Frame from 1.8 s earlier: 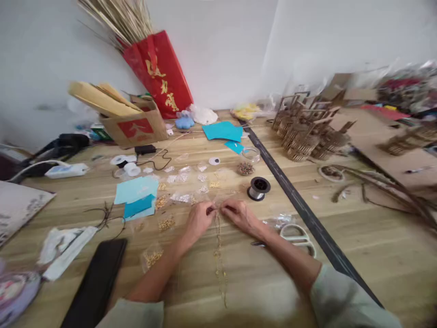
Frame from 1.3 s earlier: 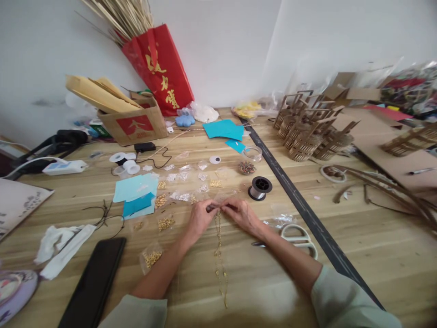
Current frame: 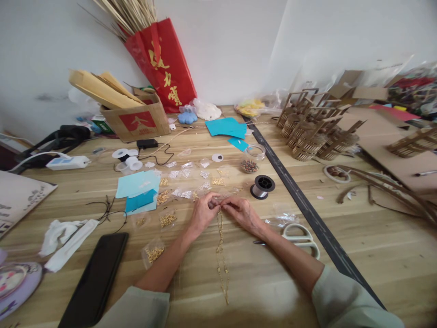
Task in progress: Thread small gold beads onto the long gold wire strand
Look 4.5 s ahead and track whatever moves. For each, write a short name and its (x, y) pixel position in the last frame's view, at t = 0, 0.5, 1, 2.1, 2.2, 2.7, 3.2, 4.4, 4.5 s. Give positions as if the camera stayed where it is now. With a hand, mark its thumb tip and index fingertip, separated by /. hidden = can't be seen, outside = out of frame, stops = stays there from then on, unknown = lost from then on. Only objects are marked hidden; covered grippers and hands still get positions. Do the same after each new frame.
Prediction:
left hand: (220, 206)/(223, 198) (219, 206)/(222, 203) (218, 205)/(222, 205) (218, 205)/(222, 205) (218, 204)/(222, 205) (219, 204)/(219, 206) (220, 204)/(220, 208) stops
right hand: (223, 206)/(219, 206) (225, 206)/(220, 205) (225, 207)/(220, 208) (225, 208)/(220, 210) (225, 207)/(220, 210) (228, 203)/(224, 204) (232, 200)/(228, 202) (225, 207)/(218, 205) (226, 208)/(219, 208)

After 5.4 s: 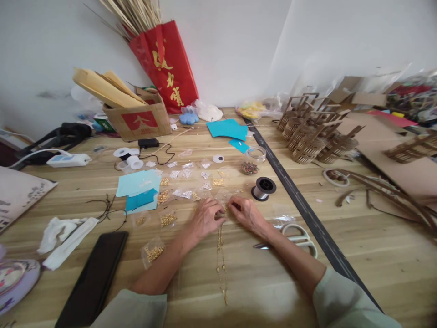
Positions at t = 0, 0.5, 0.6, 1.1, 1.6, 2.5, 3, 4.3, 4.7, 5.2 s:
left hand: (225, 218)/(224, 218) (225, 220)/(225, 224) (225, 220)/(226, 223) (221, 208)/(223, 209) (225, 208)/(227, 209) (226, 209)/(229, 210) (219, 207)/(221, 206) (213, 292)/(230, 281) (215, 303)/(229, 289) (216, 303)/(231, 290)

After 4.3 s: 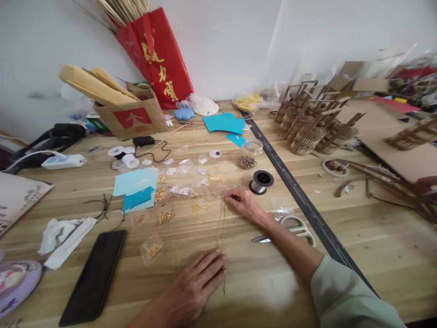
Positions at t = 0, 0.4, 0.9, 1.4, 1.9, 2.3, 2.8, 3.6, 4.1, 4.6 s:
left hand: (211, 285)/(228, 274) (213, 296)/(227, 282) (215, 295)/(229, 282) (206, 253)/(223, 244) (208, 225)/(224, 213) (209, 222)/(227, 209) (211, 215)/(219, 211) (199, 263)/(213, 260) unknown

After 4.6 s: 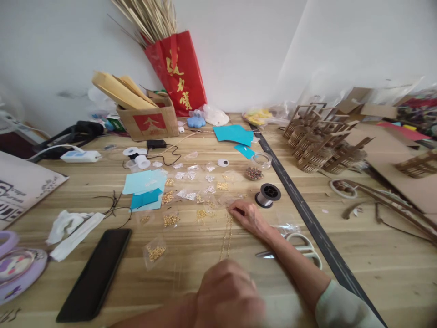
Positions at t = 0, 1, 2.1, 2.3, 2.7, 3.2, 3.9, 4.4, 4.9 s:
gold beaded wire strand: (226, 248) (224, 256) stops

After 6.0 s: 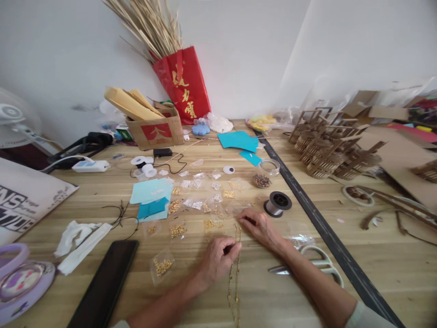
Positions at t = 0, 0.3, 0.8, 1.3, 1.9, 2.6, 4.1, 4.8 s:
right hand: (241, 220)/(238, 223) (241, 220)/(238, 223) (241, 220)/(238, 223) (240, 222)/(237, 225) (239, 224)/(236, 225) (239, 223)/(236, 226) (241, 220)/(238, 220) (247, 210)/(246, 214)

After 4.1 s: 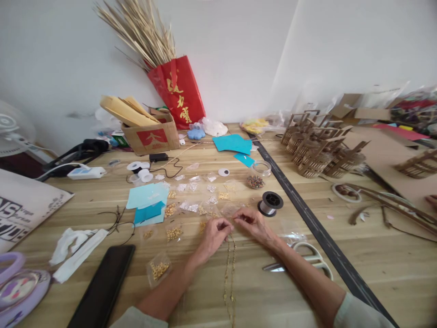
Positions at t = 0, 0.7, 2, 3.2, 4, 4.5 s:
right hand: (235, 220)/(232, 221) (241, 211)/(241, 214) (241, 222)/(246, 228) (265, 221)/(266, 228) (268, 225)/(276, 233) (269, 225)/(275, 234)

